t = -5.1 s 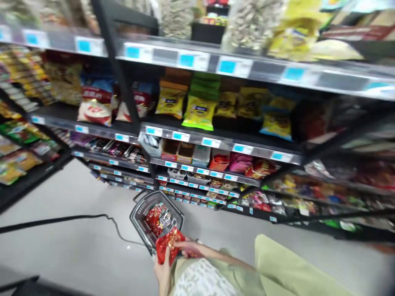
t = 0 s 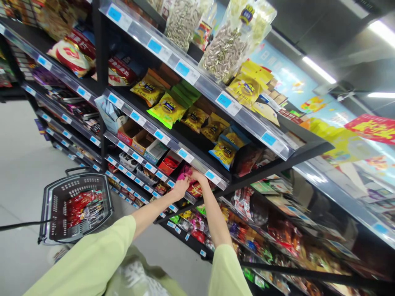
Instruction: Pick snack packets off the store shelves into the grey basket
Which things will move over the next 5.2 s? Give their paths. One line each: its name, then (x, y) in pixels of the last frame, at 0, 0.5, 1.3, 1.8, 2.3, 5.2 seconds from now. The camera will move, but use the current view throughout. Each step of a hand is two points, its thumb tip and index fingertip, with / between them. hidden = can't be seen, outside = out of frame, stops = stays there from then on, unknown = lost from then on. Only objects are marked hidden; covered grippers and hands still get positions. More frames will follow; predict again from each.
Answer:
red snack packet: (194, 190) (194, 191) (173, 203) (109, 229) (143, 209) hidden
red snack packet: hidden hidden (171, 198) (88, 219) (115, 213) (11, 212)
left hand: (182, 193)/(191, 181) (179, 195)/(190, 180) (173, 200)/(181, 190) (102, 220)/(85, 210) (122, 208)/(117, 207) (16, 201)/(23, 203)

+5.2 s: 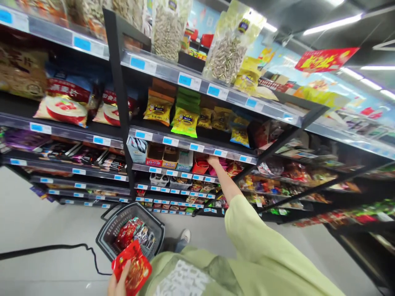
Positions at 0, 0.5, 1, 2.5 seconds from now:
red snack packet: (132, 268) (153, 258) (144, 261) (156, 239)
left hand: (131, 258)/(130, 258) (152, 249)/(149, 246) (139, 258)/(140, 254) (150, 248)/(153, 246)

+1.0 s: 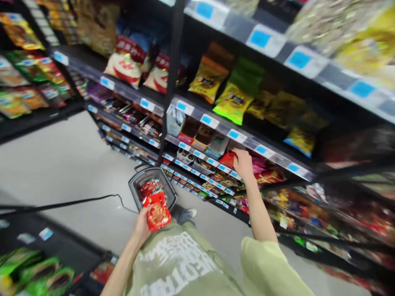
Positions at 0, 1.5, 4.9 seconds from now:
red snack packet: (157, 212) (169, 201) (229, 205)
left hand: (153, 208)/(155, 205) (163, 205)/(165, 205) (213, 201)/(231, 205)
right hand: (234, 157)/(229, 151) (176, 199)/(172, 207) (241, 199)/(237, 194)

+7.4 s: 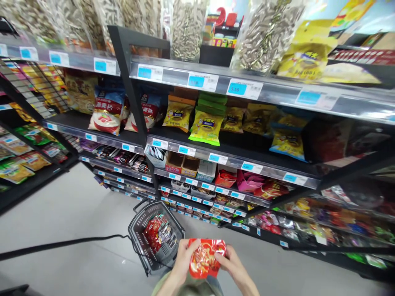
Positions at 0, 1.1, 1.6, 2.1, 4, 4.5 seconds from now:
red snack packet: (206, 257) (212, 244) (211, 247) (233, 202) hidden (227, 178)
right hand: (215, 252)/(216, 257) (214, 246)/(215, 243) (213, 248)/(214, 250) (239, 208)/(237, 214) unknown

